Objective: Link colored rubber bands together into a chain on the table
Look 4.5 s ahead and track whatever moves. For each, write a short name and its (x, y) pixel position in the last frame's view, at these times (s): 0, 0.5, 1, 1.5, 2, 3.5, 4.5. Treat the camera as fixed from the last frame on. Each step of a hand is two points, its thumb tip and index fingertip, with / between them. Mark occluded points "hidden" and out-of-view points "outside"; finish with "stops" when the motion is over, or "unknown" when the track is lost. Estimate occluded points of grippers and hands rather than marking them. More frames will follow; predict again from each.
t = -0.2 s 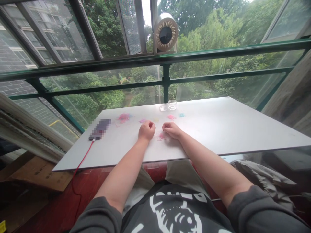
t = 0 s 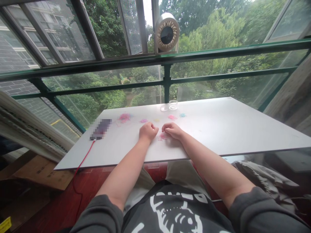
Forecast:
left hand: (155, 128)/(154, 129) (162, 129)/(163, 125) (160, 128)/(162, 129) (162, 130)/(161, 132) (157, 127)/(157, 129) stops
right hand: (166, 131)/(163, 133) (163, 129)/(164, 130) (162, 129)/(163, 130) (163, 128)/(163, 129) (165, 131)/(163, 131) (162, 129)/(164, 130) (170, 119)/(168, 120)

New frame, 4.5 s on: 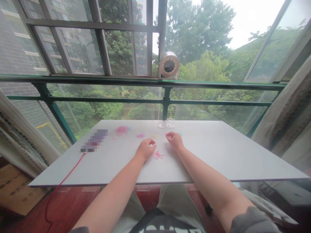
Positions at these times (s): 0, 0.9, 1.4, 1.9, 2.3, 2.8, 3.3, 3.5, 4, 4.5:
right hand: (167, 137)/(166, 137) (178, 136)/(173, 135) (173, 134)/(172, 135) (173, 134)/(171, 132) (171, 135)/(170, 136) (175, 136)/(168, 135) (175, 136)/(168, 135) (174, 137)/(169, 136) (174, 134)/(169, 128) (173, 133)/(168, 129)

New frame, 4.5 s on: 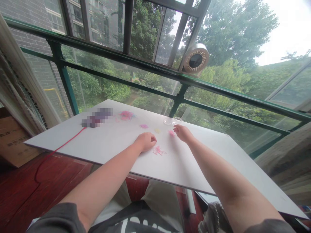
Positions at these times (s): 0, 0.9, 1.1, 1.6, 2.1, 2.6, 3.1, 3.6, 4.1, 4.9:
pink rubber band: (174, 129) (173, 127) (173, 127) (167, 135) (166, 135) (158, 140) hidden hidden hidden hidden
left hand: (155, 143)/(156, 142) (156, 142)/(156, 143) (156, 142)/(156, 143) (155, 142)/(155, 142) (152, 142)/(154, 141) (155, 143)/(154, 143) (155, 142)/(154, 142) (157, 141)/(156, 142) (155, 140)/(155, 141) (152, 133)/(152, 134)
right hand: (177, 132)/(173, 127) (176, 129)/(173, 129) (177, 130)/(173, 129) (170, 137)/(167, 137) (169, 137)/(166, 137) (161, 143)/(158, 141) (160, 144)/(158, 143) (161, 143)/(159, 143) stops

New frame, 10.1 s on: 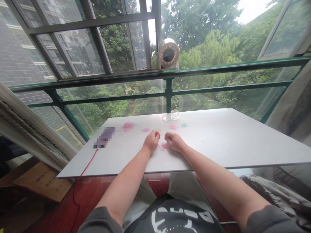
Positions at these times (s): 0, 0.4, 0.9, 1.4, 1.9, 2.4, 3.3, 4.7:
right hand: (167, 139)/(166, 141) (167, 138)/(166, 140) (167, 138)/(166, 140) (167, 138)/(167, 139) (167, 139)/(166, 140) (168, 138)/(166, 140) (169, 135)/(169, 137) (175, 132)/(174, 133)

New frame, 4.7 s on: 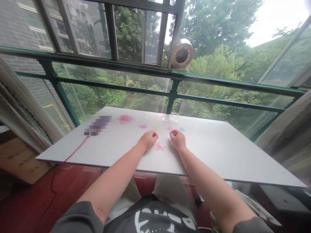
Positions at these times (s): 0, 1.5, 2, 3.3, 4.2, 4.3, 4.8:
right hand: (172, 134)/(170, 135) (168, 139)/(164, 139) (162, 139)/(160, 137) stops

